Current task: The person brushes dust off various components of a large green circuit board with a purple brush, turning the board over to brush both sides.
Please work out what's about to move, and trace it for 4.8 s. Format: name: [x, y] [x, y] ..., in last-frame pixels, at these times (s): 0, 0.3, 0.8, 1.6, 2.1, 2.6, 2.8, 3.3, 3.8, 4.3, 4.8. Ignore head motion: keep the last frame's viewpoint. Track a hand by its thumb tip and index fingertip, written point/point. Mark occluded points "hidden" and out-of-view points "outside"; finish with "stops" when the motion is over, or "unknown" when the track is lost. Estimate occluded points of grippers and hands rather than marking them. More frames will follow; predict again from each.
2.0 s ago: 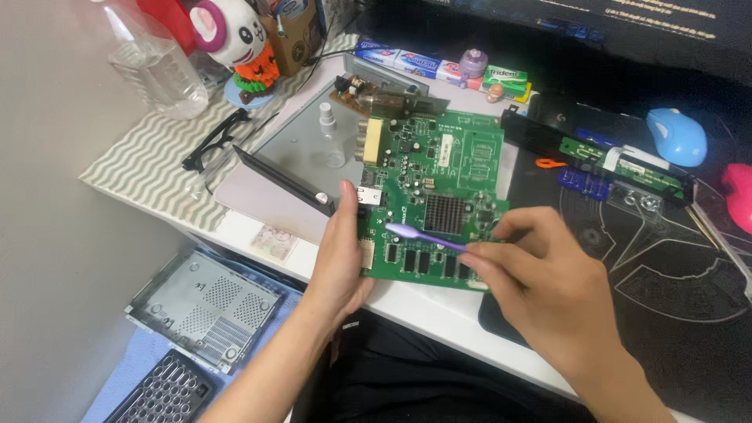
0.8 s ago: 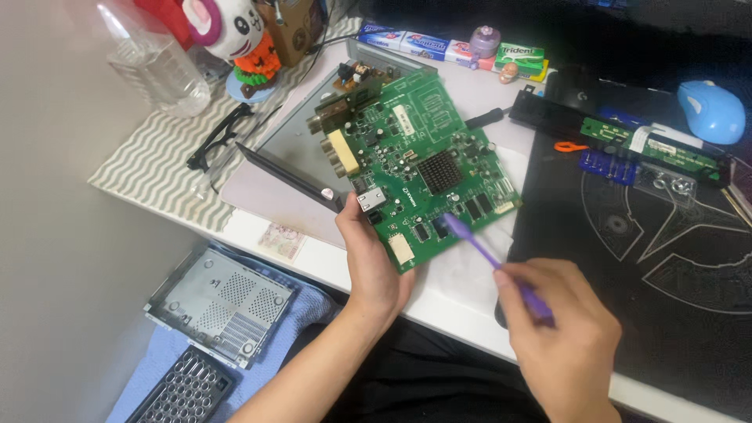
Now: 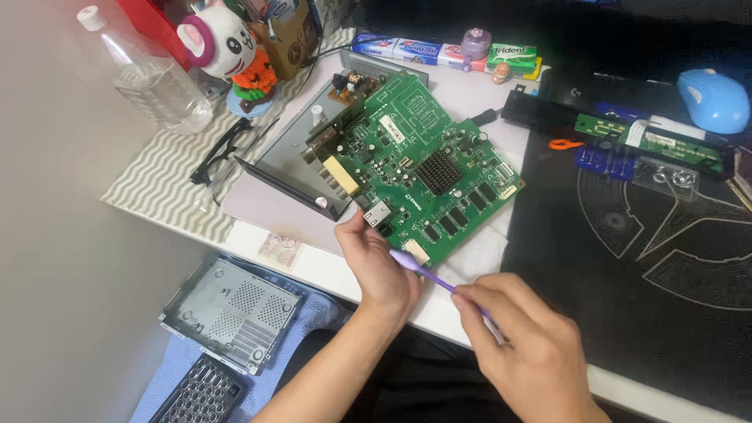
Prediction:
large green circuit board: [421, 167] [422, 168] [415, 164] [406, 162] [410, 165] [411, 168] [410, 164] [402, 167] [409, 158] stops
purple toothbrush: [449, 288] [452, 279] [485, 255] [505, 233] [502, 244] [477, 265] [482, 264] [425, 286] [447, 273] [470, 243] [469, 248]
left hand: [359, 212]/[379, 185] [357, 213]/[373, 191] [356, 205]/[379, 182] [351, 199]/[371, 179] [355, 201]/[376, 179] [356, 205]/[376, 181] [353, 206]/[371, 183] [329, 214]/[360, 184] [376, 184]/[390, 176] [422, 199]/[427, 194] [405, 190]/[423, 176]
right hand: [458, 296]/[462, 294] [462, 287]/[463, 286] [494, 261]/[498, 262] [515, 244]/[516, 246] [508, 258]/[509, 256] [482, 275]/[486, 271] [488, 272]/[493, 272] [430, 302]/[433, 295] [451, 292]/[459, 295] [471, 260]/[483, 269] [467, 263]/[478, 269]

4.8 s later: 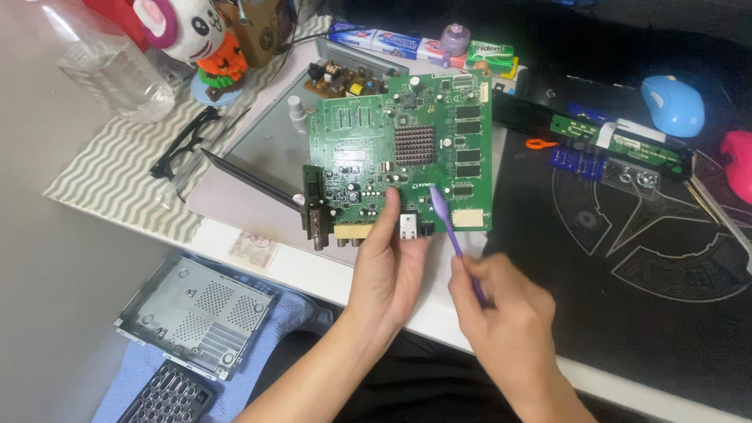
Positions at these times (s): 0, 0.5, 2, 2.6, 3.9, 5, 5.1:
large green circuit board: [399, 159] [404, 161] [432, 171] [428, 172] [438, 175] [432, 164] [442, 171]
purple toothbrush: [458, 250] [459, 258] [443, 226] [464, 223] [452, 213] [443, 218] [434, 217]
left hand: [395, 191]/[412, 176] [337, 185]/[394, 161] [364, 182]/[421, 166] [361, 179]/[409, 166] [364, 178]/[423, 164] [345, 194]/[430, 171] [370, 204]/[440, 180]
right hand: [457, 266]/[468, 272] [463, 279]/[472, 284] [460, 232]/[454, 234] [482, 232]/[481, 227] [471, 216]/[476, 207] [459, 228]/[464, 224] [453, 224]/[450, 226]

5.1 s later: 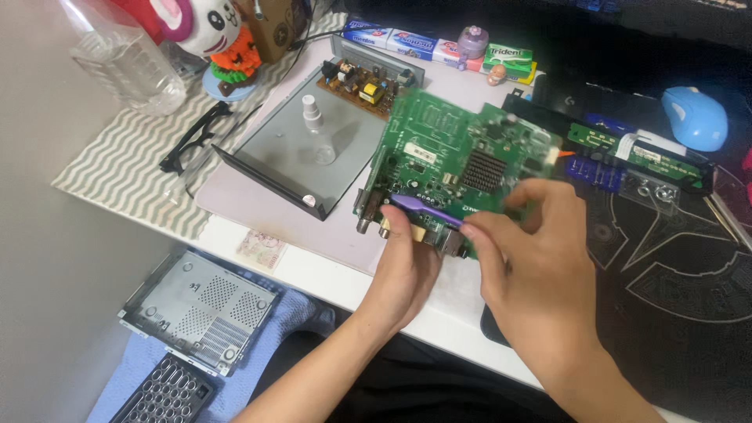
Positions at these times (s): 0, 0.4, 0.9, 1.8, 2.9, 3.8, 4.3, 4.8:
large green circuit board: [462, 175] [458, 167] [456, 170] [437, 160] [430, 156] [425, 149] [426, 155] [433, 163]
purple toothbrush: [451, 221] [473, 217] [489, 212] [440, 234] [443, 212] [488, 205] [486, 248] [506, 251]
left hand: [387, 206]/[459, 184] [377, 203]/[448, 174] [379, 197]/[444, 164] [419, 216]/[450, 217] [423, 212]/[438, 218] [390, 206]/[420, 207] [378, 208]/[427, 209] [405, 228]/[411, 254]
right hand: [471, 230]/[467, 231] [495, 220]/[495, 221] [515, 216]/[521, 217] [449, 272]/[441, 254] [447, 252]/[445, 219] [502, 238]/[495, 217] [494, 269]/[487, 256] [520, 270]/[512, 253]

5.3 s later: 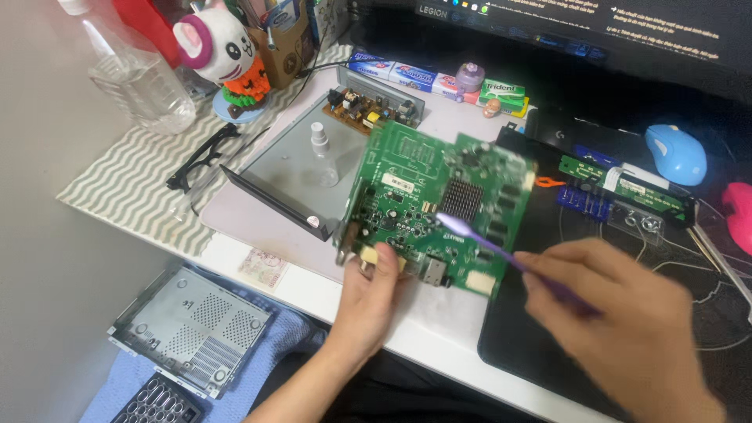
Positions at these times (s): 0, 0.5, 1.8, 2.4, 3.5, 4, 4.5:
large green circuit board: [438, 206] [443, 272] [430, 309] [413, 319] [383, 296] [372, 276] [370, 265]
purple toothbrush: [513, 261] [499, 263] [481, 275] [502, 284] [484, 212] [492, 217] [512, 223]
left hand: [388, 248]/[389, 276] [369, 215]/[412, 234] [383, 217]/[423, 239] [372, 228]/[395, 246] [343, 236]/[344, 223] unknown
right hand: [527, 279]/[520, 262] [529, 281]/[512, 265] [512, 291]/[485, 278] [537, 303]/[510, 286] [463, 239]/[512, 262] [458, 244]/[492, 267] [464, 246]/[498, 272]

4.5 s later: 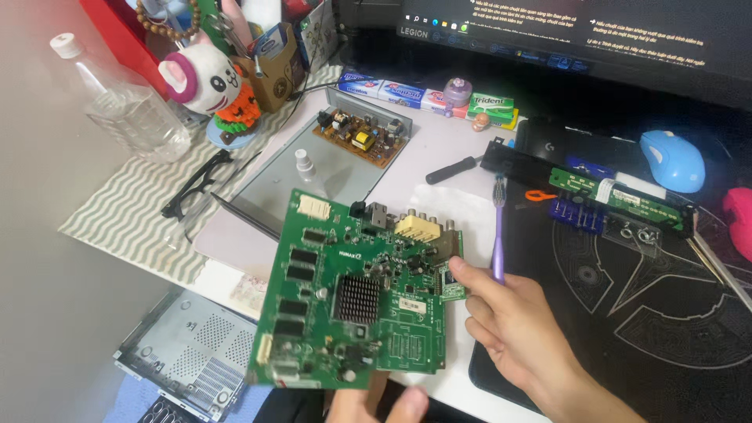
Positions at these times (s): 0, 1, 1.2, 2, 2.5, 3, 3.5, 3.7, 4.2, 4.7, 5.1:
large green circuit board: [358, 288] [377, 244] [380, 246] [386, 244] [392, 238] [377, 231] [352, 228] [345, 225] [342, 223] [345, 221] [358, 241]
purple toothbrush: [498, 241] [481, 296] [485, 293] [472, 311] [499, 287] [505, 270] [493, 277] [490, 276] [505, 262] [540, 259] [520, 296]
left hand: [419, 383]/[381, 322] [380, 302]/[390, 304] [377, 298]/[389, 292] [376, 297]/[382, 308] [380, 298]/[388, 303] [380, 293]/[362, 324] [364, 278]/[335, 318] [356, 276]/[327, 312] [350, 273]/[324, 307] [346, 274]/[320, 305] [333, 265]/[357, 264]
right hand: [452, 265]/[485, 291] [496, 309]/[517, 324] [501, 302]/[520, 319] [486, 317]/[504, 331] [508, 306]/[522, 317] [515, 284]/[527, 298] [509, 285]/[517, 291] [505, 282]/[512, 293] [503, 285]/[511, 296] [547, 271]/[556, 272] [524, 309]/[524, 304]

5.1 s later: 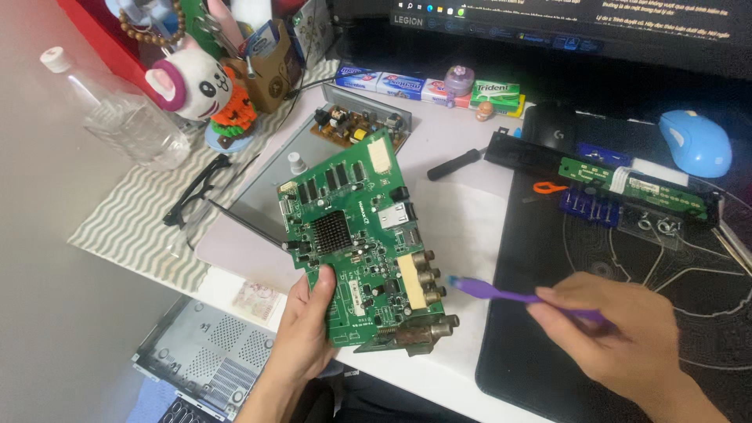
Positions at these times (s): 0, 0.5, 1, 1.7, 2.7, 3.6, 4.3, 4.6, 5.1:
large green circuit board: [355, 244] [367, 257] [353, 250] [360, 255] [362, 255] [385, 263] [375, 286] stops
purple toothbrush: [526, 298] [503, 305] [477, 302] [479, 286] [481, 252] [494, 246] [497, 236] [496, 225] [552, 194]
left hand: [330, 271]/[356, 267] [337, 275]/[361, 275] [327, 271]/[353, 267] [328, 273]/[354, 271] [337, 267]/[357, 276] [342, 273]/[352, 289] [345, 300]/[304, 336] [341, 301]/[299, 339] [343, 302]/[309, 334]
right hand: [530, 312]/[531, 307] [510, 307]/[498, 296] [488, 307]/[481, 304] [490, 291]/[484, 288] [492, 256]/[493, 260] [505, 249]/[511, 253] [523, 239]/[532, 242] [518, 220]/[550, 233] [571, 208]/[576, 211]

